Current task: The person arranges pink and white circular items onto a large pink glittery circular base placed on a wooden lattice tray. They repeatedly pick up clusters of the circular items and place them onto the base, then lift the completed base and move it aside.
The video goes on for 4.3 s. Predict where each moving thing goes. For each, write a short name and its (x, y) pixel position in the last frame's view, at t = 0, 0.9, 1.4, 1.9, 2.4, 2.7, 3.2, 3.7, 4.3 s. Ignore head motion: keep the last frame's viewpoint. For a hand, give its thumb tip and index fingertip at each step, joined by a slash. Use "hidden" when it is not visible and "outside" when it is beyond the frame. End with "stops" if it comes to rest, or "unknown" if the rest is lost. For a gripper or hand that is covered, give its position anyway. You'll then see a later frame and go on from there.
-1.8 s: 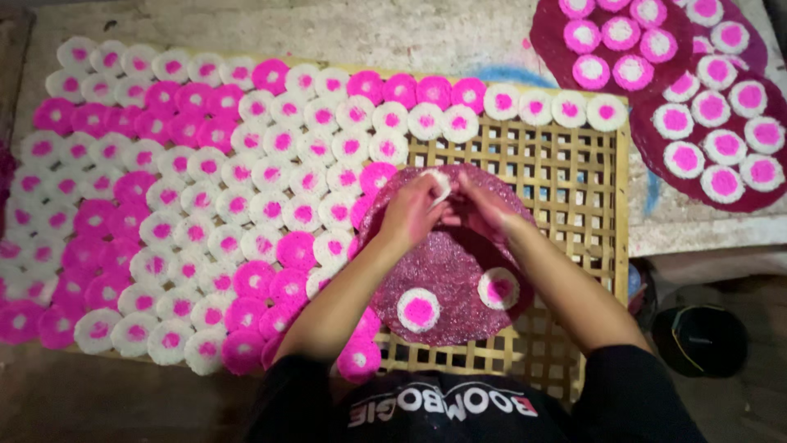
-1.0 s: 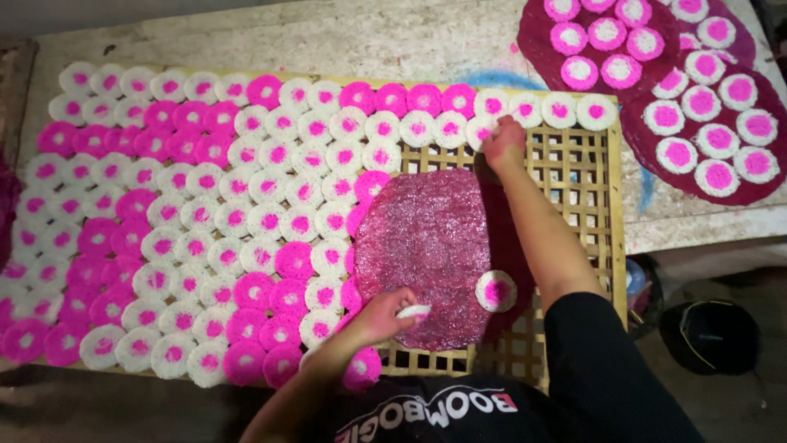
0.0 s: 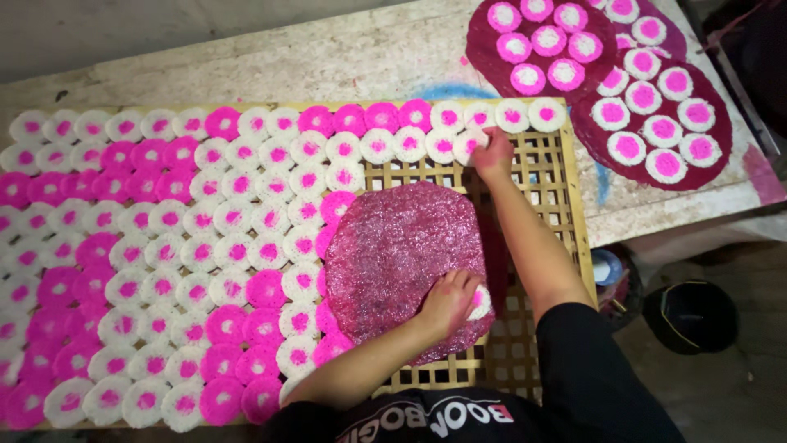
glittery pink round mat: (408, 271) (408, 271) (409, 267) (412, 272) (371, 248) (330, 237) (322, 269) (48, 241) hidden
white cracker with pink center: (476, 302) (486, 155) (494, 137) (500, 136) (529, 137) (529, 137) (529, 137) (529, 137) hidden
left hand: (477, 299)/(478, 279) (416, 236)/(407, 213) (334, 246)/(319, 219) (340, 251)/(335, 233) (288, 242)/(282, 228) (247, 249)/(241, 233) (245, 253)/(227, 238) outside outside
right hand: (477, 145)/(485, 132) (488, 154)/(493, 139) (497, 137)/(506, 124) (502, 137)/(511, 124) (502, 205)/(512, 186) (519, 269)/(524, 256) (484, 310)/(483, 299) (489, 332)/(490, 323) (312, 357)/(316, 348)

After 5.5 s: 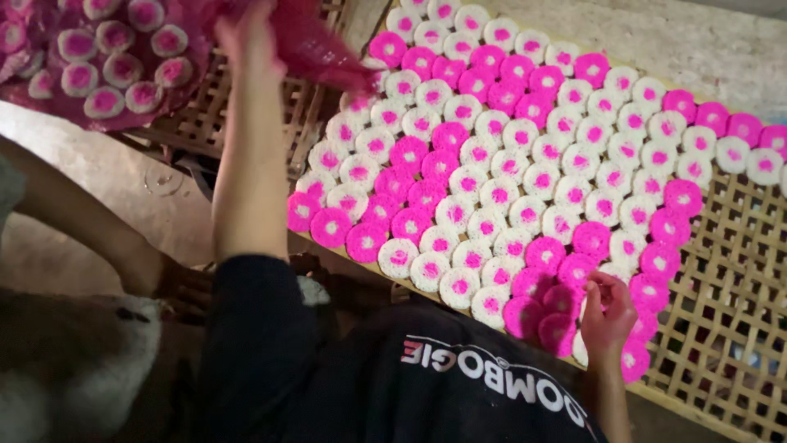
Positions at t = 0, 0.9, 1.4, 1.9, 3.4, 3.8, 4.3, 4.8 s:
stack of dark pink round mats: (301, 37) (315, 105) stops
glittery pink round mat: outside outside outside (262, 35) (270, 68) (363, 33) (703, 200) (740, 216)
white cracker with pink center: hidden hidden hidden hidden (308, 15) (308, 15) (308, 15) outside
left hand: (263, 57)/(249, 44) (268, 73)/(253, 61) (278, 45)/(279, 37) (254, 43)/(255, 35) (217, 35)/(215, 34) outside (642, 112)/(640, 105) (748, 181)/(755, 167)
right hand: (590, 284)/(593, 276) (538, 252)/(539, 244) (486, 242)/(489, 233) (355, 81)/(359, 77) (337, 56)/(332, 44) (453, 23)/(449, 22) outside outside

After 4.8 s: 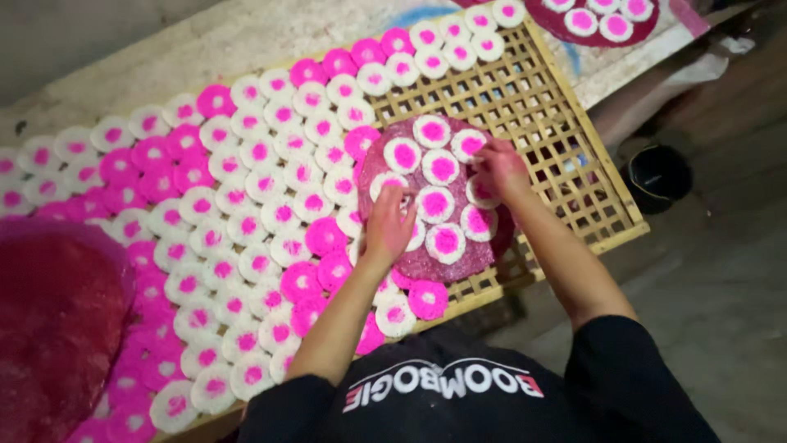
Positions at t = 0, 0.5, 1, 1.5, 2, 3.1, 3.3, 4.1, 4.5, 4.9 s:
white cracker with pink center: (469, 145) (530, 93) (541, 37) (554, 26) (530, 21) stops
white cracker with pink center: (432, 130) (432, 130) (432, 130) (442, 147) (450, 109) (400, 88) stops
white cracker with pink center: (402, 155) (420, 152) (415, 160) (415, 160) (415, 141) (407, 140) (425, 98) (427, 79) stops
white cracker with pink center: (387, 188) (387, 188) (387, 188) (387, 188) (387, 188) (387, 188) (400, 186) (425, 127) (443, 98) (443, 89)
left hand: (412, 202)/(409, 191) (445, 163)/(440, 151) (448, 148)/(430, 126) (445, 145)/(436, 138) (421, 149)/(404, 135) (397, 180)/(384, 167) (399, 179)/(392, 172) (435, 123)/(426, 119) (444, 165)/(436, 141) (440, 166)/(430, 157)
right hand: (478, 168)/(477, 158) (529, 103)/(526, 102) (523, 54)/(525, 45) (528, 56)/(539, 39) (453, 111)/(445, 98) (416, 141)/(417, 138) (432, 93)/(428, 91) (433, 119)/(425, 127) (451, 100)/(447, 90) (449, 91)/(455, 75)

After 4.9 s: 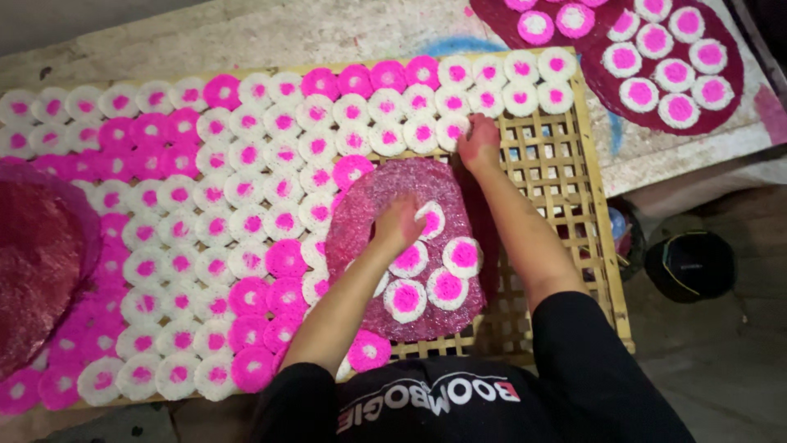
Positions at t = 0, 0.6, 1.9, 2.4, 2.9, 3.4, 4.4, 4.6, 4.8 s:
glittery pink round mat: (406, 250) (406, 250) (406, 250) (406, 250) (406, 250) (406, 250) (426, 231) (424, 241) (377, 225)
white cracker with pink center: (453, 132) (436, 135) stops
white cracker with pink center: (428, 220) (477, 136) (470, 134) stops
white cracker with pink center: (408, 258) (399, 258) (507, 130) (512, 132) (501, 136) stops
white cracker with pink center: (462, 256) (462, 256) (460, 245) (456, 223) (524, 138) (524, 124) (537, 136) stops
left hand: (424, 218)/(415, 205) (417, 237)/(415, 209) (456, 243)/(459, 217) (461, 231)/(456, 226) (479, 245)/(478, 219) (381, 262)/(368, 241) (360, 246)/(363, 222) (340, 255)/(343, 228) (261, 259)/(263, 226)
right hand: (460, 133)/(471, 117) (482, 145)/(480, 131) (512, 129)/(515, 116) (515, 135)/(530, 113) (525, 148)/(523, 138) (532, 127)/(541, 121) (478, 240)/(491, 226) (462, 263)/(475, 245) (407, 288)/(416, 262)

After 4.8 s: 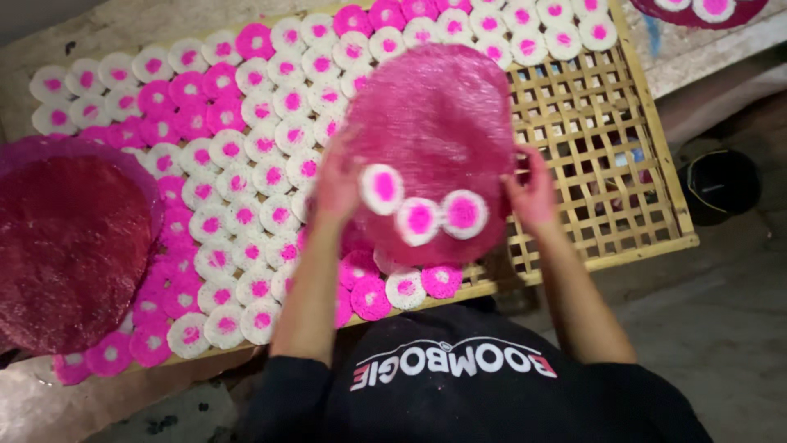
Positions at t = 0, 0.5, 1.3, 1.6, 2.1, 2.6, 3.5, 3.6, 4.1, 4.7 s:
glittery pink round mat: (428, 154) (312, 192) stops
white cracker with pink center: (462, 214) (288, 250) (367, 194) (362, 191) (421, 120) (410, 92) (426, 80) stops
white cracker with pink center: (381, 188) (381, 188) (381, 188) (202, 205) (227, 192) (290, 159) (449, 73) (449, 75) (459, 77) (459, 77)
white cracker with pink center: (418, 220) (418, 220) (418, 220) (418, 220) (418, 220) (418, 220) (266, 207) (271, 205) (360, 172) (481, 71)
left hand: (361, 160)/(359, 127) (289, 237)/(285, 213) (257, 232)/(231, 214) (206, 220)/(174, 204) (231, 192)/(220, 191) (285, 155)/(278, 149) (267, 214)/(247, 193) (269, 213)/(249, 197) (364, 185)/(348, 170) (383, 183)/(375, 165)
right hand: (501, 179)/(507, 151) (390, 235)/(390, 203) (391, 162)/(386, 152) (367, 190)/(366, 169) (416, 121)/(424, 104) (415, 88)/(424, 68) (449, 75)/(455, 67) (450, 74)/(458, 61) (371, 164)/(359, 168) (482, 70)/(487, 55)

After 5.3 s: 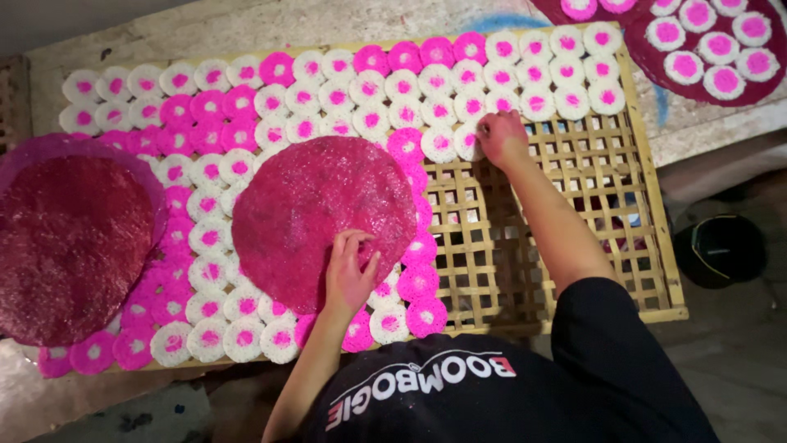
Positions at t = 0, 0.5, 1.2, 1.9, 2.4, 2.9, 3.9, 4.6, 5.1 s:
stack of dark pink round mats: (69, 240) (69, 240) (69, 240) (69, 240) (69, 240) (173, 207) (114, 185) (52, 230) (29, 230)
glittery pink round mat: (323, 224) (323, 224) (347, 208) (107, 174) (123, 189) (188, 207) hidden hidden hidden
white cracker with pink center: (497, 134) (503, 137) (517, 143) (517, 143) (517, 143) hidden hidden hidden hidden
left hand: (376, 254)/(369, 238) (367, 257)/(359, 241) (268, 229)/(251, 225) (60, 263)/(14, 255) (15, 291)/outside (23, 288)/outside outside outside outside
right hand: (481, 132)/(483, 126) (483, 129)/(487, 122) (481, 245)/(481, 233) (526, 272)/(525, 262) (439, 281)/(438, 271) (206, 316)/(204, 305) (166, 303)/(169, 293) outside outside

